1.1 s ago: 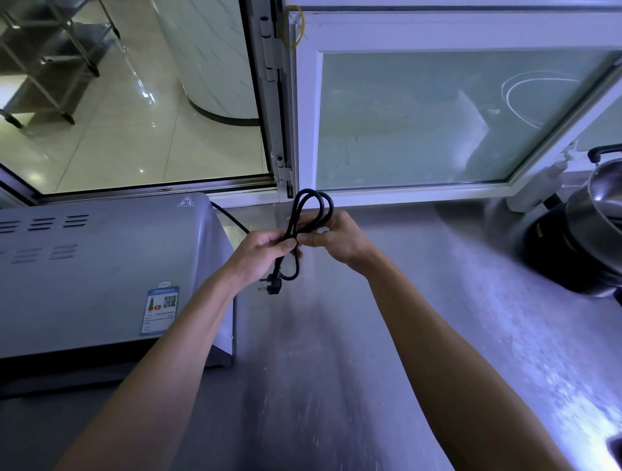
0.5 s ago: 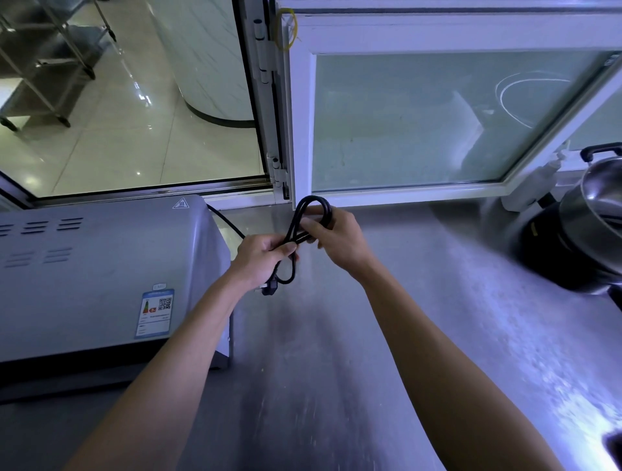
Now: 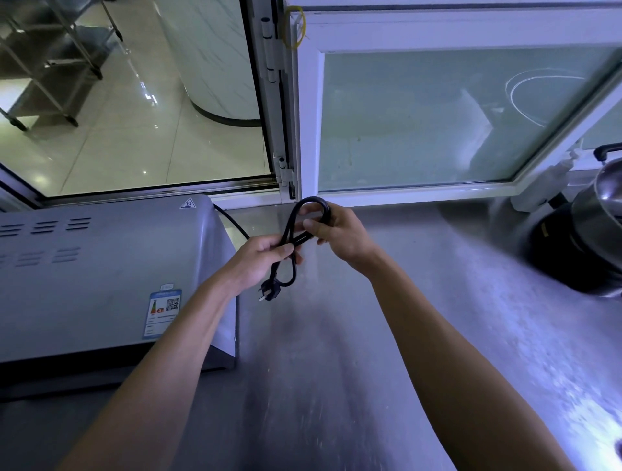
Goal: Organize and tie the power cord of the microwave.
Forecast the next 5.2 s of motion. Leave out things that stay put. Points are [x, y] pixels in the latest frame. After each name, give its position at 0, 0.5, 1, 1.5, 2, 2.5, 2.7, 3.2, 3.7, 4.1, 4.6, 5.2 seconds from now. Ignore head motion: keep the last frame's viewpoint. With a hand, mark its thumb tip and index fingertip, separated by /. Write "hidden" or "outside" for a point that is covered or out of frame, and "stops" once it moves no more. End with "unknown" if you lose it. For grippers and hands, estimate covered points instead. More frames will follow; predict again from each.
black power cord: [291, 243] [294, 244] [285, 229] [263, 176] [259, 161] [268, 178] [264, 177] [272, 204] [280, 224] [281, 226] [286, 235] [289, 241]
yellow rubber band: [295, 27] [295, 27] [295, 27] [295, 27] [295, 27] [297, 59] [298, 72] [329, 162] [341, 197] [332, 205] [329, 214] [307, 219]
left hand: [292, 246]/[300, 253] [294, 245]/[299, 257] [283, 229]/[289, 243] [259, 179]/[270, 192] [256, 163]/[268, 175] [263, 181]/[275, 194] [260, 180]/[272, 193] [269, 205]/[279, 220] [278, 223]/[286, 237] [278, 226]/[286, 238] [283, 236]/[288, 250] [284, 241]/[288, 255]
right hand: [306, 223]/[303, 216] [309, 227]/[309, 219] [307, 200]/[310, 186] [315, 109]/[310, 102] [301, 15]/[305, 14] [298, 11]/[294, 31] [308, 52]/[301, 63] [338, 154]/[336, 161] [353, 185]/[346, 194] [335, 213]/[328, 203] [318, 224]/[328, 192] [305, 225]/[314, 203]

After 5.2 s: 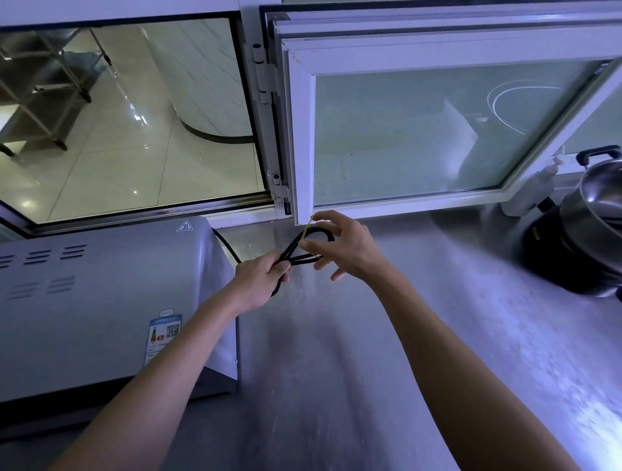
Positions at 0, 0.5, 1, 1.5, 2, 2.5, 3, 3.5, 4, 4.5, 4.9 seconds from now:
black power cord: [289, 259] [291, 244] [281, 241] [274, 241] [271, 244] [274, 244] [279, 248] [291, 260] [301, 279] stops
yellow rubber band: [306, 236] [295, 241] [288, 236] [285, 252] [287, 262] [306, 258] [307, 256] [323, 260] [306, 284] [305, 279] [302, 280]
left hand: [283, 260]/[288, 273] [288, 247]/[294, 260] [276, 243]/[284, 255] [270, 242]/[279, 258] [268, 246]/[277, 262] [271, 245]/[279, 260] [280, 250]/[285, 260] [287, 264]/[292, 270] [293, 279]/[296, 280] [298, 278]/[294, 281] [299, 279]/[291, 286]
right hand: [304, 243]/[312, 219] [295, 241]/[304, 227] [308, 252]/[298, 254] [315, 270]/[298, 276] [307, 298]/[304, 286] [327, 247]/[304, 246] [335, 241]/[314, 240] [332, 230]/[317, 241] [319, 262]/[316, 269] [308, 266]/[313, 274] [315, 270]/[318, 275]

